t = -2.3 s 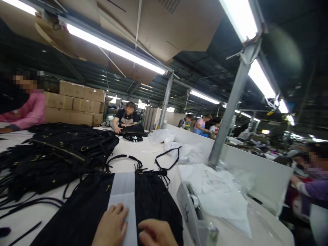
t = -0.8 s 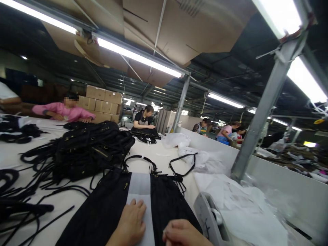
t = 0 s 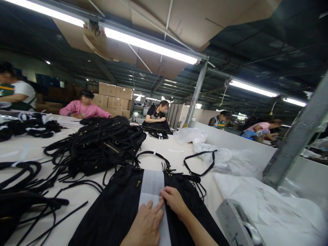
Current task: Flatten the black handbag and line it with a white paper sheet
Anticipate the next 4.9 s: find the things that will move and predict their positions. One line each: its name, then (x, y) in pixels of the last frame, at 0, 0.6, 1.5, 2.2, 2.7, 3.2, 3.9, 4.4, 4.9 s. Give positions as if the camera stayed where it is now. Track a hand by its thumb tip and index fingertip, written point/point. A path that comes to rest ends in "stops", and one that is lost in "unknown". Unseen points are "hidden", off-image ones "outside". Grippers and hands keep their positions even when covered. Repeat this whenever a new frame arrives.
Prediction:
piece of clear tape: hidden hidden hidden hidden outside (183, 239) (143, 191) (142, 192) (141, 192)
left hand: (155, 233)/(163, 213) (158, 233)/(164, 211) (153, 222)/(153, 205) (146, 214)/(150, 209) (147, 215)/(150, 210) (147, 224)/(151, 210) (149, 224)/(150, 215) (149, 230)/(150, 215) (149, 229)/(149, 215)
right hand: (160, 192)/(161, 197) (163, 189)/(164, 188) (162, 187)/(164, 186) outside outside (173, 226)/(177, 237) (143, 187)/(144, 191) (144, 186)/(144, 189) (144, 191)/(148, 183)

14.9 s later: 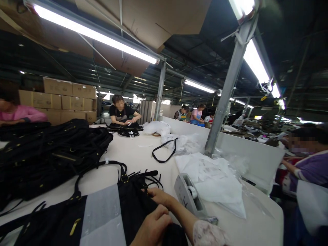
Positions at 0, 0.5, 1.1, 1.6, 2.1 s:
black handbag: (100, 217) (102, 222) (102, 225) (101, 225) (97, 225)
left hand: (169, 228)/(172, 231) (170, 228)/(177, 235) (174, 237)/(183, 233) outside outside
right hand: (142, 201)/(142, 200) outside/(175, 234) outside/(179, 241) (178, 210)/(172, 206) (162, 228)/(160, 206)

